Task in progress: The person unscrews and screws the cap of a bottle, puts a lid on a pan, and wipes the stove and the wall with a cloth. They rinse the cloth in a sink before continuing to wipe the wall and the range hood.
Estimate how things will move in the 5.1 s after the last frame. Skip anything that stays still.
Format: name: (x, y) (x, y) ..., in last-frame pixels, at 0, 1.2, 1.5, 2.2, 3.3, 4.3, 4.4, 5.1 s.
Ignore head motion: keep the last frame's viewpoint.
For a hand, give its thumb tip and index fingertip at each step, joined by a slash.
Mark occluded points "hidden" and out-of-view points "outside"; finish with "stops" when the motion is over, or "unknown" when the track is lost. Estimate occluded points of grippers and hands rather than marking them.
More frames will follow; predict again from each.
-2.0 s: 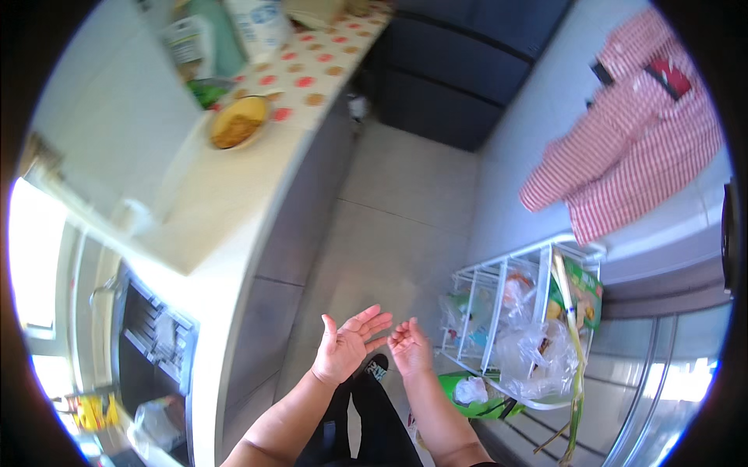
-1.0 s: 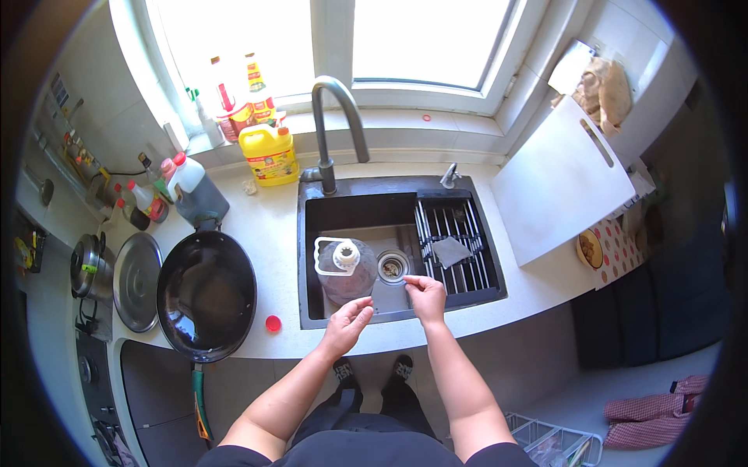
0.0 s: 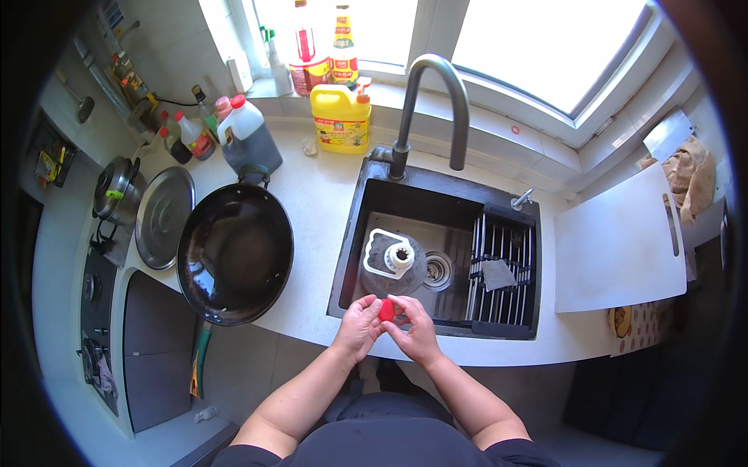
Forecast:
red bottle cap: (387, 309) (397, 254) (400, 251) (402, 251) hidden (187, 432) (193, 423) (202, 422)
large clear plastic oil bottle: (393, 264) (393, 264) (393, 264) (390, 273) outside (187, 429) (193, 422) (192, 419)
left hand: (375, 299)/(376, 295) (374, 257)/(358, 248) (374, 258)/(359, 250) (380, 236)/(369, 229) unknown
right hand: (385, 324)/(391, 295) (400, 263)/(397, 237) (397, 260)/(402, 235) (398, 262)/(409, 220) (348, 445)/(345, 421) (203, 436)/(207, 430) (204, 430)/(209, 424) (202, 420)/(208, 418)

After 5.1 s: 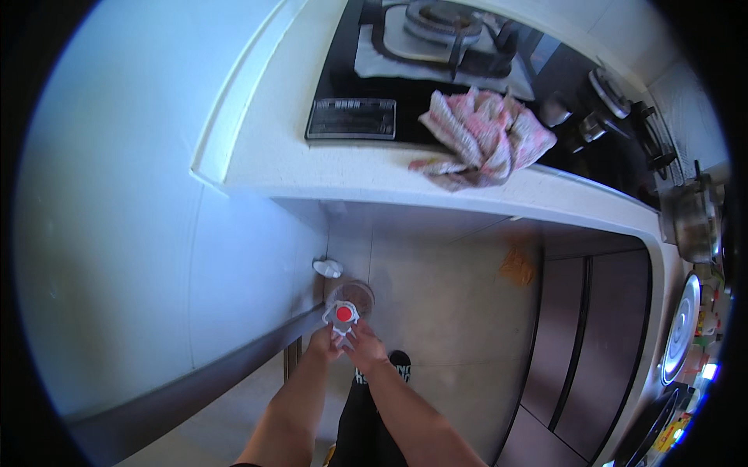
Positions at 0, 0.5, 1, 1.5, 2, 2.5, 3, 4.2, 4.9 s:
round steel wok lid: (681, 329) (681, 329) (681, 329) (681, 329) (681, 330) hidden hidden (656, 438) (685, 386)
black wok with green handle: (654, 427) (654, 427) (654, 427) (654, 427) (654, 427) (654, 427) (654, 427) (638, 434) (666, 377)
left hand: (330, 321)/(337, 322) (365, 328)/(355, 302) (622, 404)/(616, 386) (651, 333)/(638, 329) (653, 315)/(650, 319) (688, 380)/(688, 380) (642, 464)/outside outside (622, 451)/(624, 439)
right hand: (357, 326)/(355, 321) (411, 313)/(398, 287) (646, 421)/(644, 399) (650, 431)/(647, 421) (652, 424)/(648, 417) (667, 434)/(669, 419) unknown

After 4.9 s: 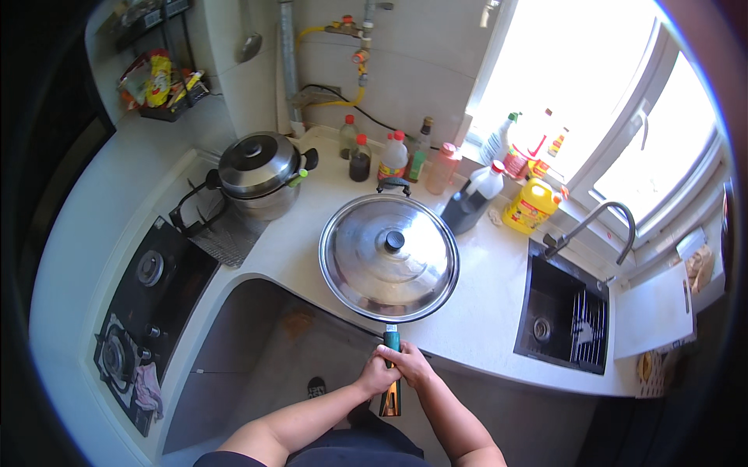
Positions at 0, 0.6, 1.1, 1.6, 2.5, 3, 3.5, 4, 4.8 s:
round steel wok lid: (389, 257) (378, 245) (336, 239) stops
pink and white cloth: (147, 389) (147, 389) (146, 384) (147, 412) (158, 403) (188, 327) (176, 348) (132, 302) (115, 325)
left hand: (406, 367)/(403, 353) (422, 350)/(407, 341) (163, 385)/(147, 380) (155, 436)/(145, 437) (146, 420)/(137, 418) (154, 400)/(145, 395) (149, 402)/(141, 401) (158, 378)/(148, 376) (156, 377)/(147, 376)
right hand: (377, 348)/(380, 351) (402, 324)/(402, 328) (239, 346)/(225, 318) (162, 430)/(144, 425) (169, 423)/(154, 416) (199, 347)/(184, 336) (187, 363)/(176, 362) (138, 316)/(130, 306) (122, 324)/(119, 328)

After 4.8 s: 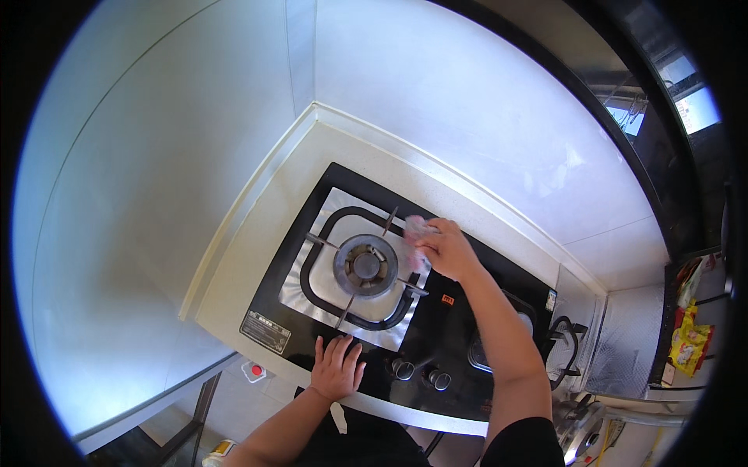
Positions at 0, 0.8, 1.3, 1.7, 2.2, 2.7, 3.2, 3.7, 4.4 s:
pink and white cloth: (418, 239) (311, 272) (377, 356) (384, 324) (348, 219) (350, 191) (414, 192) (424, 211) (362, 182)
left hand: (364, 364)/(358, 347) (283, 322)/(266, 307) (294, 323)/(282, 305) (345, 333)/(336, 313) (323, 296)/(310, 271) stops
right hand: (423, 257)/(414, 246) (305, 296)/(300, 275) (374, 364)/(378, 354) (390, 323)/(392, 314) (352, 237)/(350, 233) (338, 204)/(332, 199) (416, 199)/(411, 192) (422, 221)/(419, 210) (370, 193)/(370, 185)

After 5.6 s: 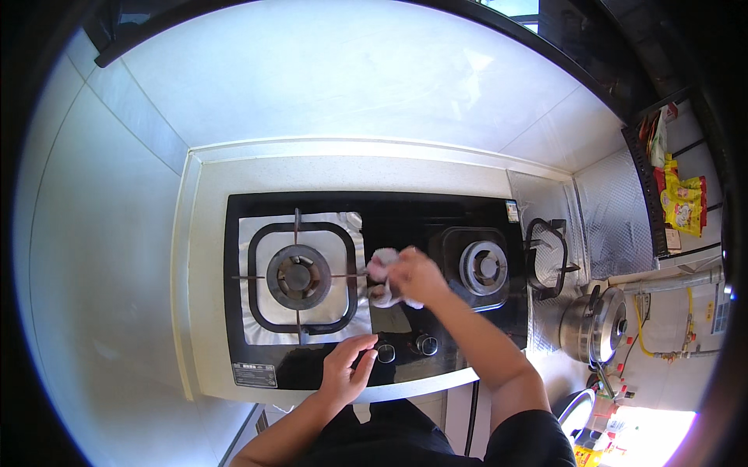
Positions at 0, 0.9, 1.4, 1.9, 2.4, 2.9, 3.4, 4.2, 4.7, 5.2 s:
pink and white cloth: (389, 278) (393, 278) (450, 321) (481, 329) (436, 351) (426, 353) (464, 354) (348, 396) (304, 370) (236, 341)
left hand: (374, 352)/(374, 340) (393, 392)/(391, 385) (396, 402)/(393, 395) (372, 417)/(371, 410) (362, 420)/(365, 417) (372, 381)/(390, 383) (366, 373)/(381, 373) (343, 383)/(351, 378) (278, 388)/(285, 385) (246, 389)/(251, 384)
right hand: (395, 265)/(388, 261) (385, 302)/(378, 295) (444, 337)/(439, 332) (472, 342)/(479, 324) (437, 358)/(440, 349) (418, 355)/(423, 342) (455, 360)/(462, 349) (354, 406)/(354, 394) (309, 378)/(308, 364) (235, 355)/(226, 337)

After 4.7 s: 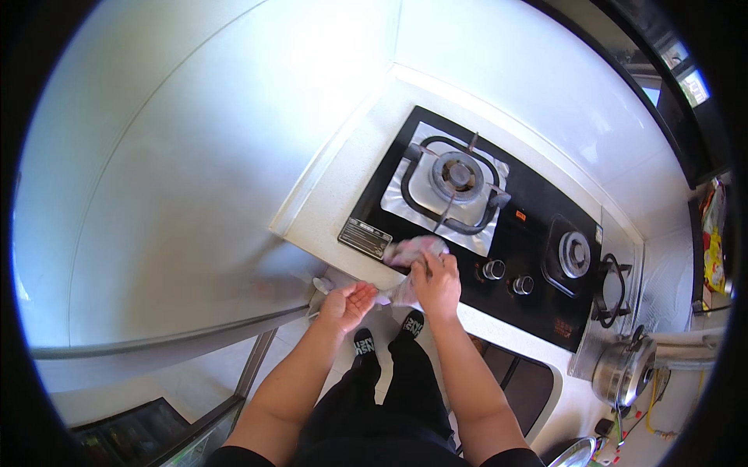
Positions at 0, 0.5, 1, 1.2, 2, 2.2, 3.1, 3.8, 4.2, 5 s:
pink and white cloth: (411, 262) (365, 204) (370, 187) (359, 201) (357, 208) (367, 184) (404, 274) (454, 296) (514, 327) (506, 326)
left hand: (352, 284)/(362, 284) (322, 267)/(330, 265) (313, 268)/(323, 266) (306, 253)/(315, 248) (304, 243)/(313, 240) (304, 239)/(315, 237) (354, 234)/(365, 235) (416, 263)/(422, 268) (416, 247)/(422, 253) (403, 256)/(412, 263)
right hand: (411, 271)/(418, 257) (353, 216)/(358, 195) (364, 186)/(373, 168) (352, 214)/(360, 192) (354, 209)/(360, 190) (359, 192)/(365, 176) (385, 287)/(382, 266) (427, 307)/(433, 286) (523, 331)/(521, 330) (488, 318)/(495, 311)

